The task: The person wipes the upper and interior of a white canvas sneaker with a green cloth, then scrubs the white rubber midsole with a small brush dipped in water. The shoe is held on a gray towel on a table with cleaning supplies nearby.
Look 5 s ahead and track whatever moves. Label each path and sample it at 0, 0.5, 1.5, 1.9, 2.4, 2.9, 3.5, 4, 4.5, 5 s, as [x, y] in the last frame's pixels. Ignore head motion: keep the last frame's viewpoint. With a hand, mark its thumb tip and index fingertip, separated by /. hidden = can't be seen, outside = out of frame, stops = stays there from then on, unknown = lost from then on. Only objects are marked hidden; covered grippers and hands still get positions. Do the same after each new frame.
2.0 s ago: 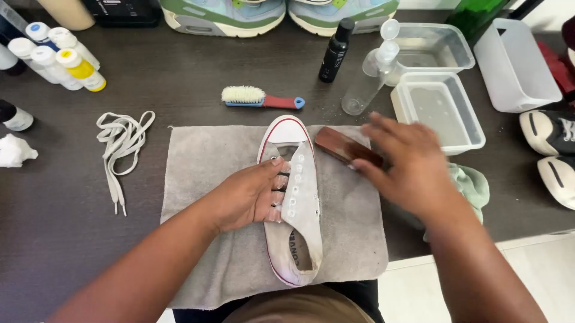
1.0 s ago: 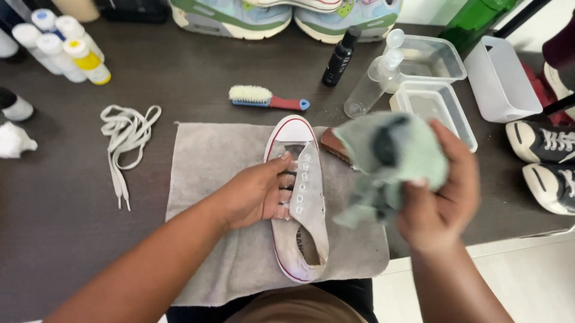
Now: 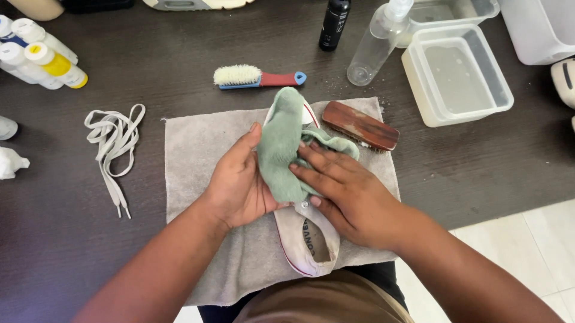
white unlaced canvas sneaker: [304, 211] [298, 162] [291, 208] [291, 178] [297, 189] [292, 192] [296, 192] [296, 192] [301, 193] [310, 192]
green cloth: [292, 151] [299, 192] [313, 157] [340, 217] [293, 150] [297, 176] [441, 182] [303, 193] [252, 154] [276, 166]
left hand: [259, 125]/[308, 137] [263, 132]/[299, 152] [253, 126]/[309, 154] [255, 127]/[306, 151] [261, 130]/[308, 149] [256, 127]/[313, 146] [250, 128]/[276, 126] [290, 129]/[318, 146] [221, 98]/[241, 122] [278, 144]/[251, 123]
right hand: [312, 200]/[294, 169] [351, 200]/[322, 195] [309, 228]/[293, 183] [394, 222]/[367, 198] [304, 167]/[297, 127] [314, 213]/[294, 187] [514, 176]/[484, 187] [343, 209]/[331, 143] [305, 233]/[315, 174] [344, 172]/[329, 155]

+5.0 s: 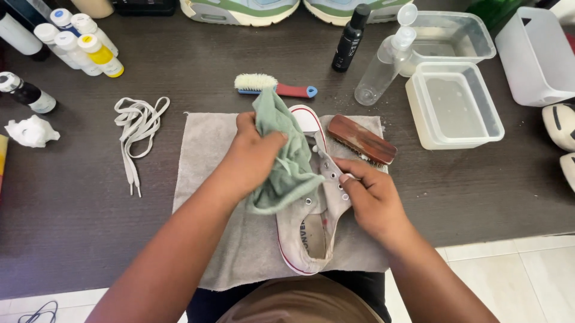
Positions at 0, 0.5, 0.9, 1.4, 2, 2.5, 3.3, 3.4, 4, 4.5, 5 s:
white unlaced canvas sneaker: [310, 193] [310, 201] [305, 189] [299, 167] [310, 190] [294, 149] [306, 188] [303, 189] [297, 206] [301, 187] [303, 187]
green cloth: [283, 157] [309, 170] [336, 163] [337, 201] [328, 151] [352, 163] [423, 151] [394, 144] [313, 169] [341, 223] [423, 218]
left hand: [287, 141]/[265, 122] [311, 163]/[310, 129] [325, 194]/[327, 147] [312, 214]/[337, 182] [321, 174]/[311, 129] [349, 166]/[343, 123] [300, 195]/[304, 175] [296, 197]/[298, 179] [299, 194]/[301, 177] stops
right hand: [343, 177]/[331, 160] [336, 184]/[324, 157] [347, 189]/[335, 175] [399, 158]/[323, 153] [375, 155]/[325, 154] [383, 232]/[415, 140] [434, 160]/[443, 141] [402, 153]/[419, 122] [323, 210]/[300, 182] [358, 265]/[341, 238] [460, 228]/[471, 208]

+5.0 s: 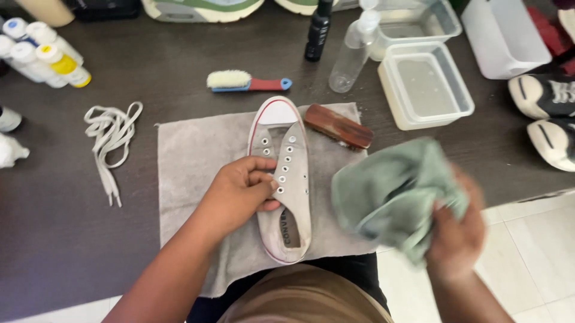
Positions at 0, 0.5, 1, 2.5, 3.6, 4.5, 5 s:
white unlaced canvas sneaker: [283, 179] [284, 181] [277, 152] [294, 182] stops
green cloth: [400, 197] [443, 178] [461, 176] [444, 172] [319, 164] [404, 153] [362, 153]
left hand: [275, 184]/[281, 167] [280, 180]/[285, 182] [259, 157]/[258, 148] [263, 205]/[263, 164] [260, 198]/[263, 162] stops
right hand: [435, 203]/[445, 183] [450, 176]/[464, 151] [335, 250]/[346, 182] [447, 189]/[466, 159] [342, 184]/[334, 178] [437, 156]/[440, 146] [360, 145]/[364, 142]

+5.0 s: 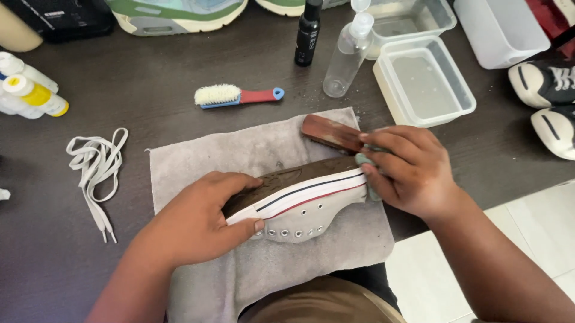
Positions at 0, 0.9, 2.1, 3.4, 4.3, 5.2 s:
white unlaced canvas sneaker: [292, 202] [290, 190] [292, 210] [260, 199] [279, 173] [281, 164]
green cloth: [367, 170] [440, 160] stops
brown wooden shoe brush: [335, 134] [335, 134] hidden [362, 120] [414, 72] [452, 33]
left hand: [259, 224]/[260, 185] [248, 218]/[252, 189] [286, 147]/[289, 116] [276, 129]/[292, 143] [282, 135]/[300, 145] [276, 140]/[293, 138]
right hand: [364, 162]/[367, 157] [433, 175]/[429, 147] [321, 150]/[321, 129] [373, 131]/[375, 98] [436, 83]/[441, 85] [465, 44]/outside

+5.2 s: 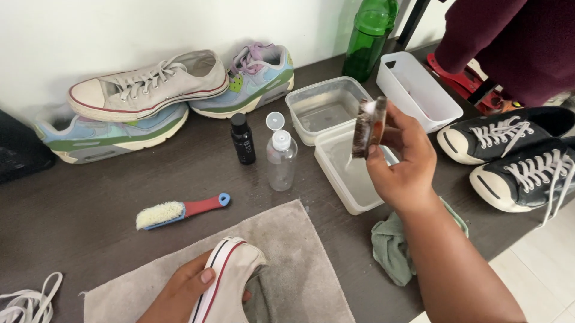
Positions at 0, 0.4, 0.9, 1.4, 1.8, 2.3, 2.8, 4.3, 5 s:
brown wooden shoe brush: [369, 128] [380, 127] [386, 125] [386, 122] [385, 123] [383, 125] [380, 127] stops
right hand: [377, 146]/[391, 106] [381, 145]/[396, 116] [385, 144]/[404, 116] [384, 142]/[405, 114] [383, 143]/[402, 115] [380, 145]/[401, 116] stops

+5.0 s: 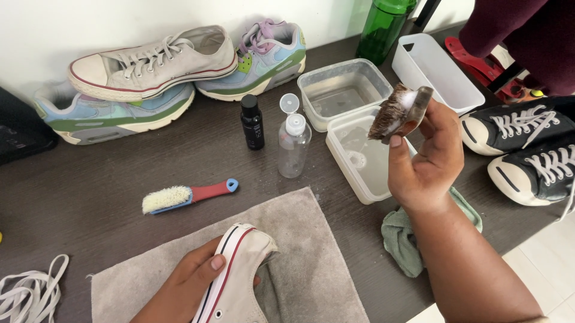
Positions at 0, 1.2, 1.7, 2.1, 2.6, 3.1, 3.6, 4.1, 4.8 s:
white unlaced canvas sneaker: [233, 280] [232, 281] [233, 281] [233, 282] [232, 282] [233, 283] [227, 310] outside outside
brown wooden shoe brush: [401, 114] [398, 115] [396, 116] [394, 115] [394, 106] [419, 99] [389, 132] [266, 250] [264, 269]
left hand: [226, 253]/[251, 236] [226, 253]/[252, 239] [226, 253]/[253, 238] [227, 253]/[253, 239] [227, 252]/[253, 240] [226, 251]/[252, 241] [230, 254]/[251, 241] [238, 255]/[255, 254] [245, 262]/[257, 243]
right hand: [398, 135]/[424, 102] [398, 138]/[426, 103] [397, 139]/[428, 104] [396, 135]/[423, 100] [395, 122]/[428, 90] [407, 124]/[455, 84] [391, 149]/[408, 116] [292, 244]/[255, 234] [277, 315]/[257, 260]

